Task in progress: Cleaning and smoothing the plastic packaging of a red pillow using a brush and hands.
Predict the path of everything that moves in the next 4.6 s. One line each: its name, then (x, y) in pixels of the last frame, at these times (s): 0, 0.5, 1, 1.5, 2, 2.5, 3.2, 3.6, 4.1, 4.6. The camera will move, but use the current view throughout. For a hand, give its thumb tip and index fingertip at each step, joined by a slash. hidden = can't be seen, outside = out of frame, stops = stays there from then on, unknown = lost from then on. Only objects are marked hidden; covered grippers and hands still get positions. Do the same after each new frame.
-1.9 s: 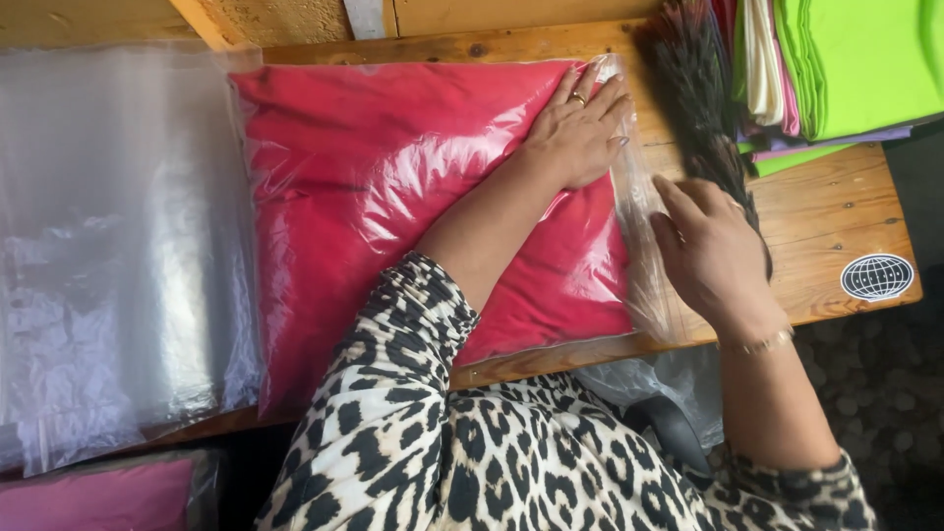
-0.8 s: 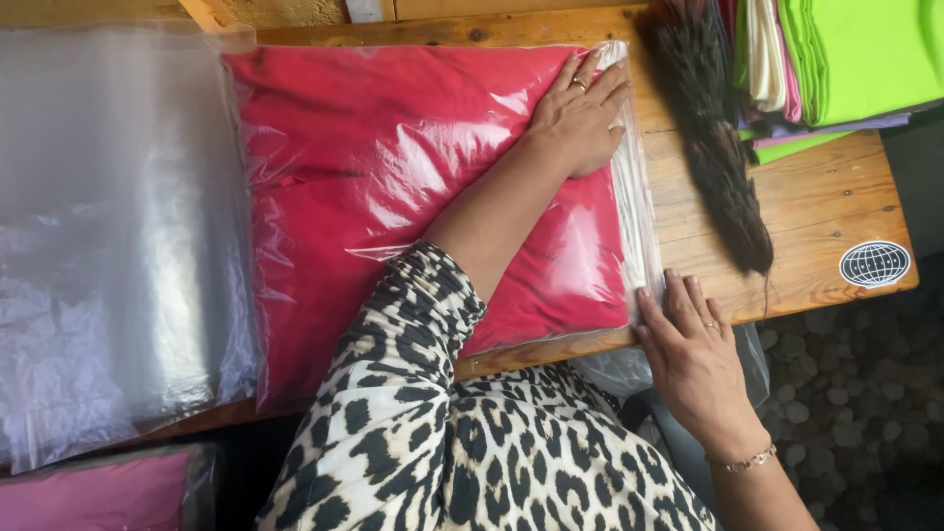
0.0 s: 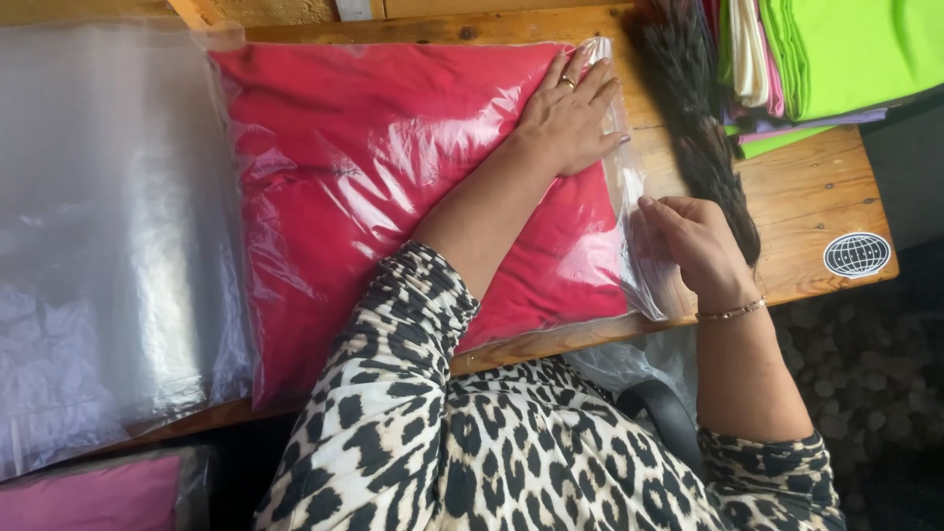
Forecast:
red pillow in clear plastic bag: (431, 199) (429, 202) (429, 200) (429, 200) (427, 201) (431, 208) (434, 212) (431, 211) (433, 208) (436, 225)
left hand: (630, 135)/(620, 77) (627, 135)/(614, 78) (627, 136)/(616, 79) (626, 136)/(615, 82) (625, 139)/(615, 81) (619, 89)/(616, 61) (624, 87)/(602, 37) (625, 90)/(602, 42) (625, 90)/(615, 39) (616, 66)/(595, 13)
right hand: (641, 197)/(643, 236) (652, 276)/(671, 313) (654, 225)/(671, 273) (639, 226)/(652, 254) (643, 309)/(644, 340) (627, 124)/(631, 157) (612, 147)/(630, 171) (635, 272)/(646, 299) (668, 276)/(653, 288) (596, 63)/(603, 82)

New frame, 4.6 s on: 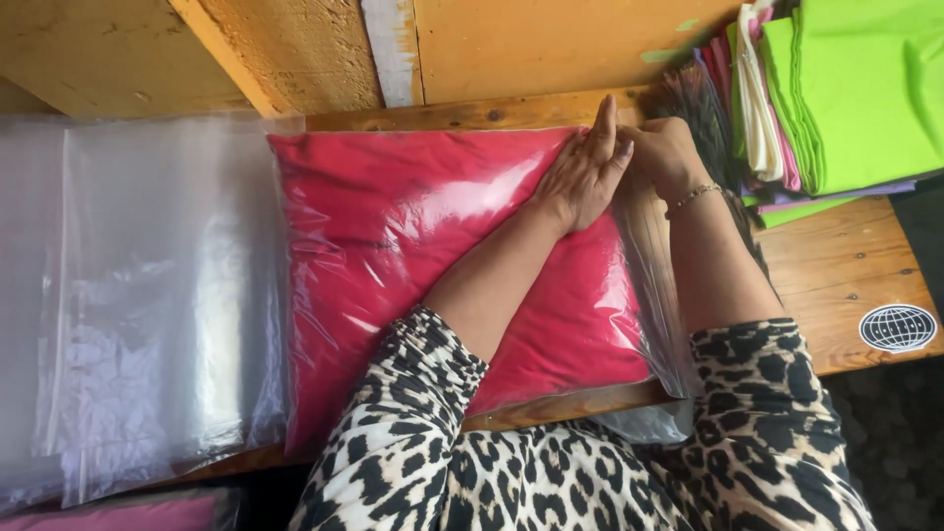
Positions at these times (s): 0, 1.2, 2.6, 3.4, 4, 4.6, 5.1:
red pillow in clear plastic bag: (465, 280) (459, 272) (464, 270) (478, 283) (439, 333) (444, 310) (446, 314)
left hand: (634, 144)/(615, 97) (641, 163)/(625, 124) (643, 166)/(648, 131) (459, 198)/(455, 194) (486, 257)/(475, 183) (576, 297)/(557, 230) (582, 296)/(562, 226)
right hand: (619, 134)/(627, 150) (644, 269)/(660, 298) (674, 383)/(682, 421) (569, 379)/(565, 318) (614, 338)/(608, 281) (569, 156)/(585, 144) (566, 137)/(568, 137)

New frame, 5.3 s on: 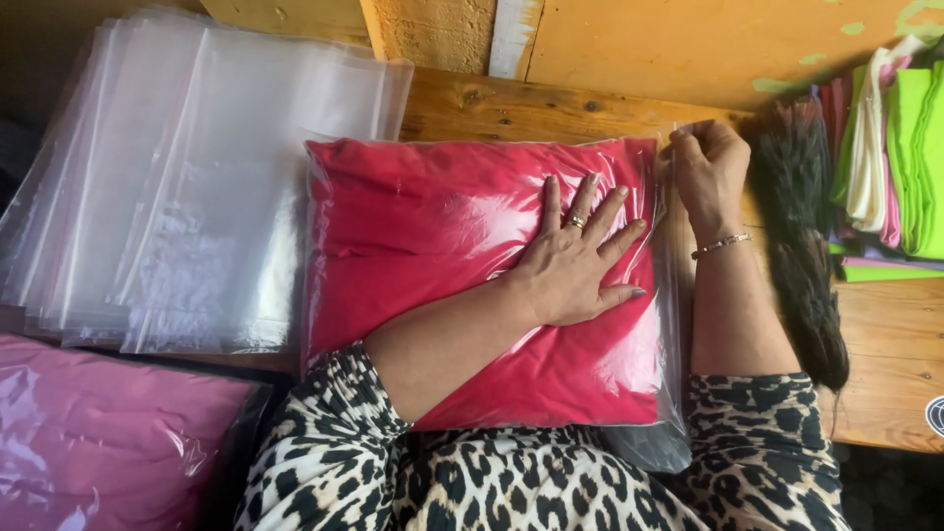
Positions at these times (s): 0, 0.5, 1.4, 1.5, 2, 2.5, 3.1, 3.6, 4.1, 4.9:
red pillow in clear plastic bag: (491, 283) (492, 280) (520, 255) (518, 250) (517, 246) (517, 245) (515, 244) (512, 249) (508, 260) (492, 299)
dark feather brush: (801, 239) (801, 239) (801, 239) (801, 239) (801, 239) (801, 239) (801, 239) (801, 239) (789, 229) (340, 290)
left hand: (644, 294)/(640, 223) (645, 293)/(651, 218) (604, 240)/(599, 166) (597, 232)/(595, 162) (595, 227)/(591, 157) (597, 231)/(586, 158) (596, 231)/(585, 158) (592, 229)/(584, 156) (598, 216)/(602, 167) (423, 276)/(381, 169)
right hand: (673, 132)/(669, 135) (665, 147)/(675, 152) (698, 182)/(702, 197) (696, 191)/(697, 209) (680, 208)/(685, 222) (706, 243)/(708, 256) (715, 328)/(709, 352) (711, 368)/(705, 385) (809, 345)/(835, 324) (516, 387)/(473, 334)

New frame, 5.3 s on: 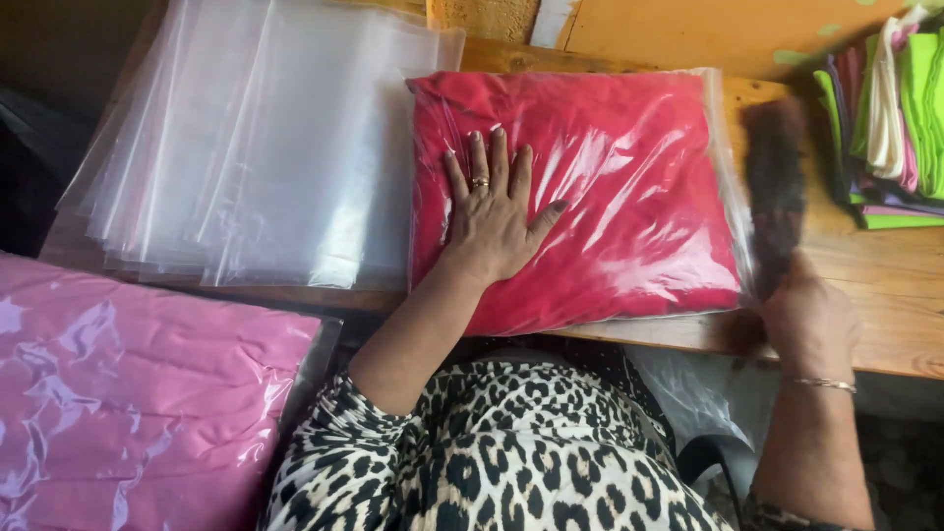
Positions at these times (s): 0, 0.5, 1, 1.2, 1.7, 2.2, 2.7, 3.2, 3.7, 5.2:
red pillow in clear plastic bag: (572, 199) (576, 197) (579, 196) (573, 197) (577, 199) (579, 202) (583, 205) (583, 206) (578, 206) (635, 183)
dark feather brush: (774, 192) (524, 181) (526, 189) (690, 135) (659, 147) (697, 155) (680, 166) (667, 176) (681, 206) (694, 371)
left hand: (566, 206)/(525, 145) (546, 236)/(505, 114) (545, 219)/(510, 117) (546, 207)/(518, 116) (556, 207)/(520, 120) (559, 204)/(519, 123) (561, 197)/(518, 133) (569, 199)/(523, 151) (546, 131)/(540, 87) (664, 203)/(655, 184)
right hand: (786, 277)/(781, 269) (610, 262)/(584, 220) (600, 289)/(595, 258) (706, 232)/(703, 236) (677, 245)/(689, 237) (708, 262)/(716, 250) (704, 288)/(707, 268) (698, 294)/(705, 277) (722, 315)/(728, 288) (842, 464)/(808, 419)

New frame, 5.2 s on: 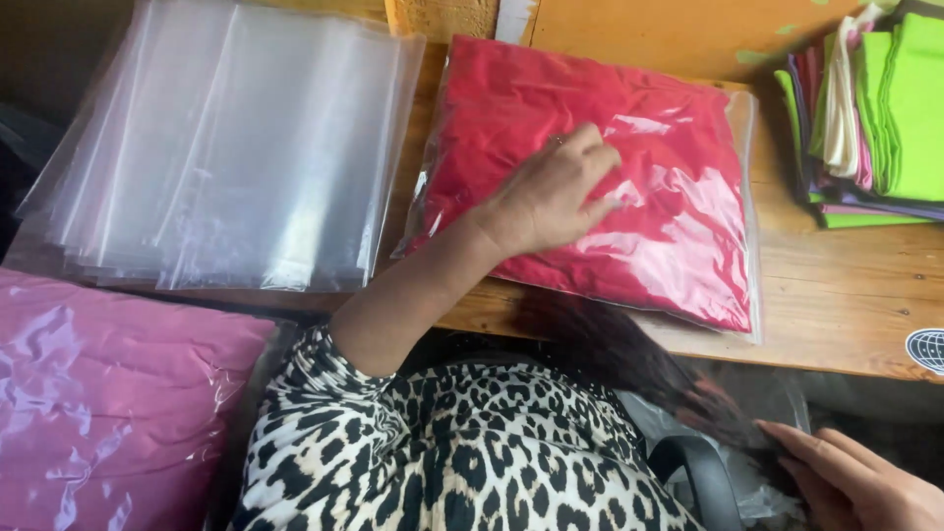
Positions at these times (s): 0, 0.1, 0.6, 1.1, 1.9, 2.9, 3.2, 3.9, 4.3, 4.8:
dark feather brush: (649, 372) (635, 399) (579, 205) (492, 157) (537, 318) (627, 228) (795, 190) (653, 132) (742, 158) (703, 168)
left hand: (618, 203)/(610, 185) (601, 194)/(586, 145) (601, 256)/(570, 134) (598, 239)/(576, 136) (593, 233)/(580, 126) (596, 255)/(570, 163) (584, 264)/(566, 191) (598, 250)/(587, 179) (600, 260)/(589, 180) (596, 271)/(585, 194)
right hand: (797, 466)/(763, 421) (799, 492)/(763, 444) (632, 300)/(624, 264) (619, 292)/(603, 269) (612, 344)/(585, 309) (704, 319)/(695, 287) (823, 292)/(822, 286) (721, 228)/(704, 228) (765, 257)/(767, 265) (741, 277)/(741, 281)

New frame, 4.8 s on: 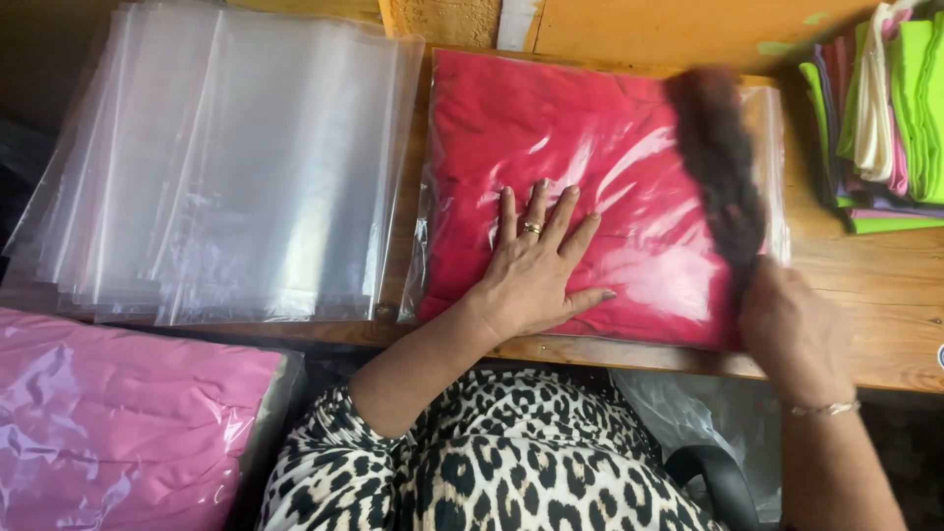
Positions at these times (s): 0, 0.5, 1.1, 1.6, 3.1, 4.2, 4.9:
dark feather brush: (723, 174) (490, 239) (542, 129) (615, 132) (662, 215) (805, 220) (805, 220)
left hand: (613, 293)/(599, 210) (634, 293)/(648, 247) (637, 310)/(631, 209) (627, 307)/(606, 202) (620, 287)/(599, 185) (674, 291)/(657, 202) (632, 258)/(626, 201)
right hand: (764, 290)/(763, 293) (652, 249)/(613, 233) (661, 173)/(645, 158) (721, 230)/(704, 219) (694, 324)/(696, 301) (660, 284)/(665, 271) (764, 272)/(815, 244)

